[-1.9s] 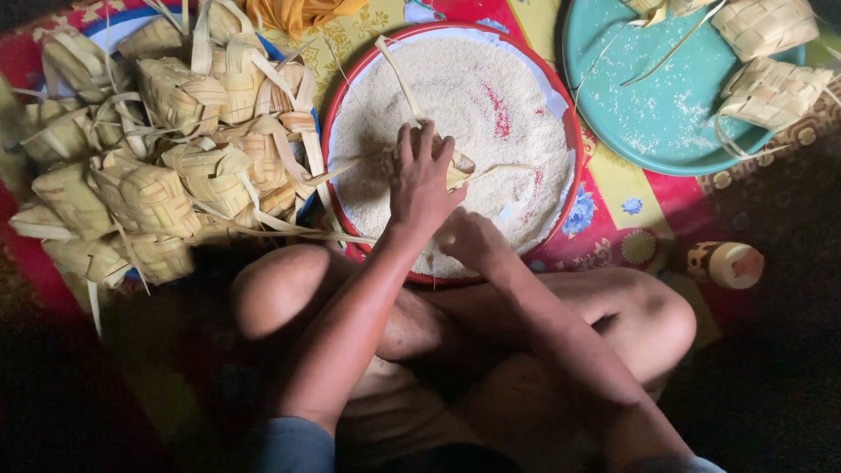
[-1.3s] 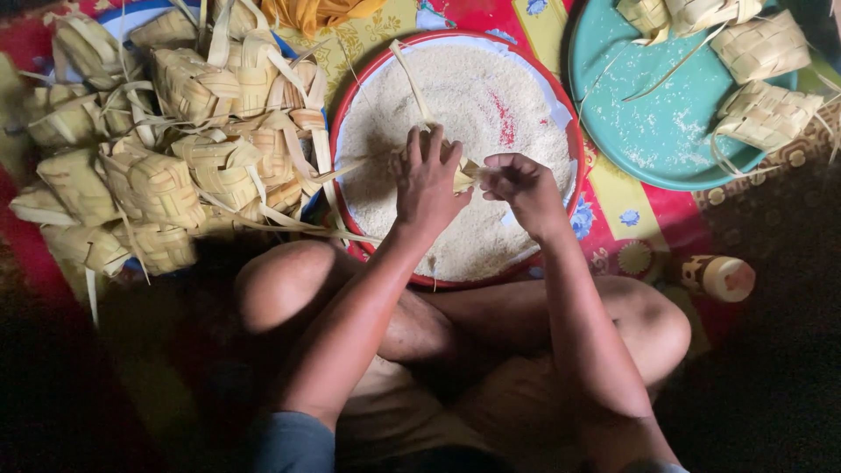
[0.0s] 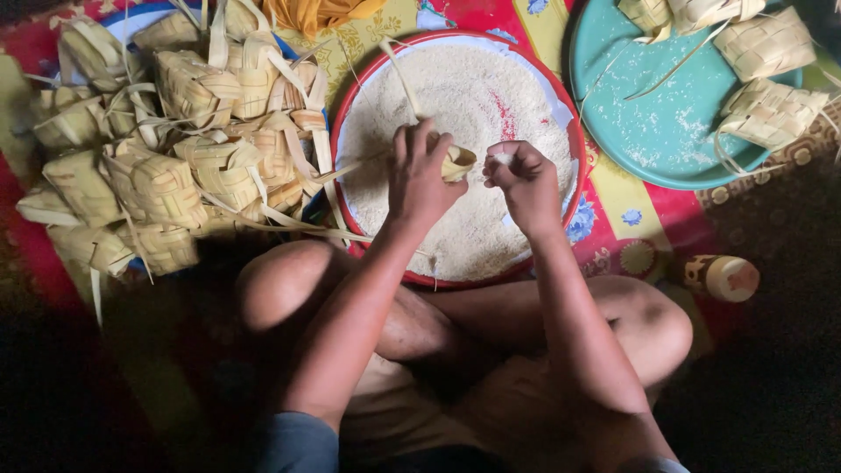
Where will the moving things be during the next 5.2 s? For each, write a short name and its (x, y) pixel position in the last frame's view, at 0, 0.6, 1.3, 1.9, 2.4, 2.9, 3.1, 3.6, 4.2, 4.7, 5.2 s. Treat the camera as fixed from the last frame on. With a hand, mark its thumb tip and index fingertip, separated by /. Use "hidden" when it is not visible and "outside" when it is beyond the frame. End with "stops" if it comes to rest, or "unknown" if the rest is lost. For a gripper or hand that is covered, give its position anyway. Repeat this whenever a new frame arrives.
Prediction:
right hand: (490, 163)/(490, 154) (503, 159)/(504, 152) (488, 202)/(488, 189) (443, 233)/(445, 218) (442, 243)/(451, 229) (487, 181)/(489, 173) (482, 173)/(489, 163) (475, 165)/(477, 155) (477, 163)/(475, 152) stops

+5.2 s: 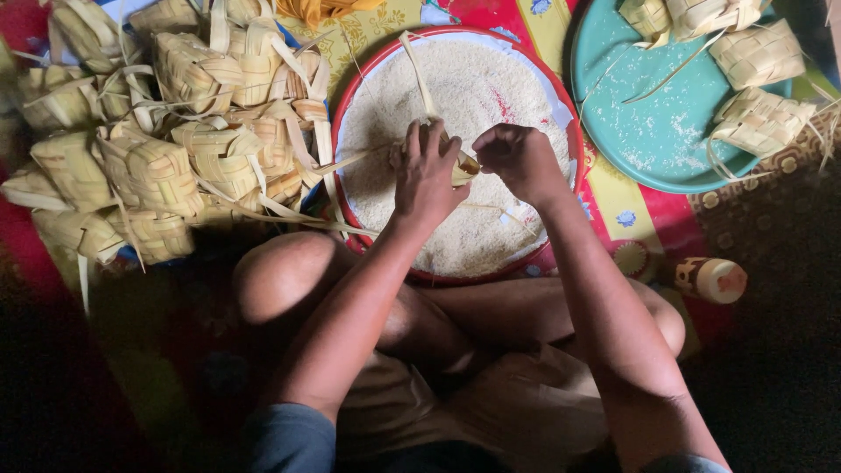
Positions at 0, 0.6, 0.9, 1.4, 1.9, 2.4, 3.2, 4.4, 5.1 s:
right hand: (479, 162)/(471, 147) (479, 160)/(469, 148) (477, 155)/(466, 148) (498, 145)/(495, 129) (477, 144)/(480, 136) (459, 204)/(467, 188) (492, 150)/(490, 142) (471, 165)/(475, 153) (472, 169)/(472, 155)

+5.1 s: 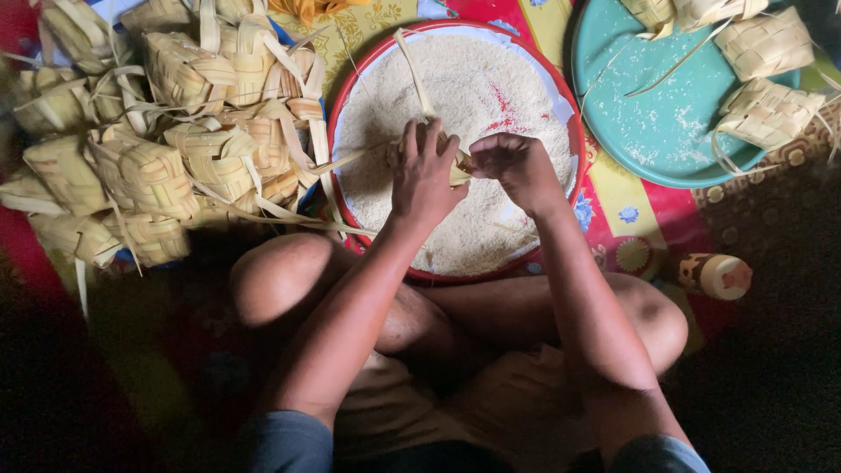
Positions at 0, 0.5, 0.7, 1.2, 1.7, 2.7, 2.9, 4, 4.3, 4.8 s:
right hand: (471, 167)/(470, 152) (470, 170)/(468, 152) (474, 167)/(469, 152) (473, 167)/(465, 152) (492, 154)/(476, 139) (456, 220)/(458, 209) (469, 193)/(473, 188) (468, 161)/(467, 150) stops

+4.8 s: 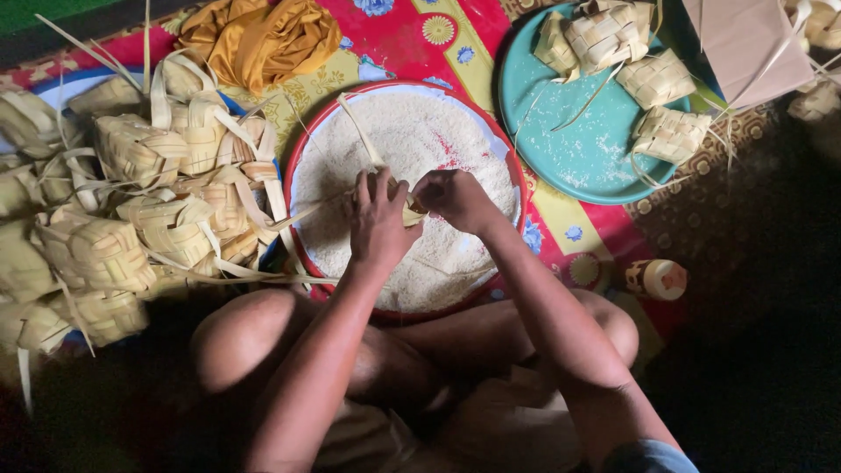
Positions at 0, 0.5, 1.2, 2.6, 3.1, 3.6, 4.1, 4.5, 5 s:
right hand: (421, 200)/(414, 195) (420, 202)/(411, 196) (415, 205)/(410, 199) (401, 255)/(409, 249) (441, 206)/(438, 205) (413, 196)/(414, 186) (422, 198)/(419, 191) (424, 201)/(416, 193) (420, 203)/(411, 194)

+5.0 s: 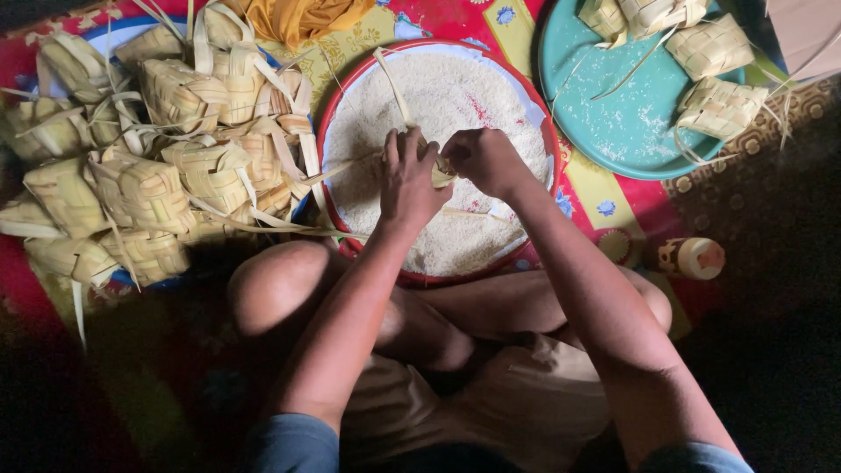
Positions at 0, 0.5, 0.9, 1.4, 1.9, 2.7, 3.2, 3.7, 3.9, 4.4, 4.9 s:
woven palm-leaf ketupat pouch: (415, 167) (415, 167) (417, 160) (390, 144) (420, 166) stops
left hand: (449, 186)/(436, 151) (447, 186)/(434, 151) (444, 180)/(431, 146) (406, 137)/(376, 120) (444, 183)/(433, 146) stops
right hand: (452, 162)/(443, 153) (449, 164)/(439, 158) (459, 153)/(446, 136) (491, 168)/(486, 159) (430, 247)/(434, 216) (468, 172)/(462, 180) (456, 157)/(470, 146) (446, 158)/(452, 146) (446, 156)/(449, 145) (448, 161)/(447, 149) (450, 162)/(446, 153)

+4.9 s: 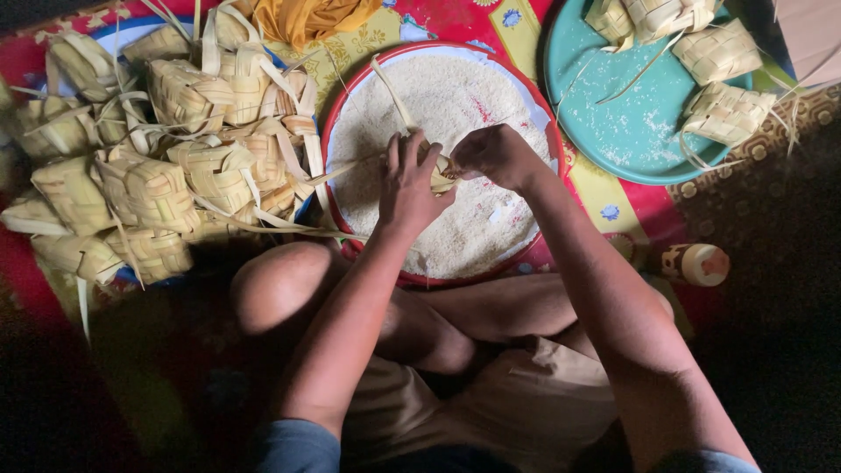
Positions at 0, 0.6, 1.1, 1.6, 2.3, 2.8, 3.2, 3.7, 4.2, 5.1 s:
right hand: (454, 166)/(450, 156) (454, 163)/(452, 157) (456, 162)/(452, 158) (456, 159)/(450, 155) (457, 156)/(456, 152) (439, 241)/(463, 242) (407, 234)/(416, 236) (462, 196)/(450, 207) (471, 146)/(469, 166) (456, 148)/(454, 159)

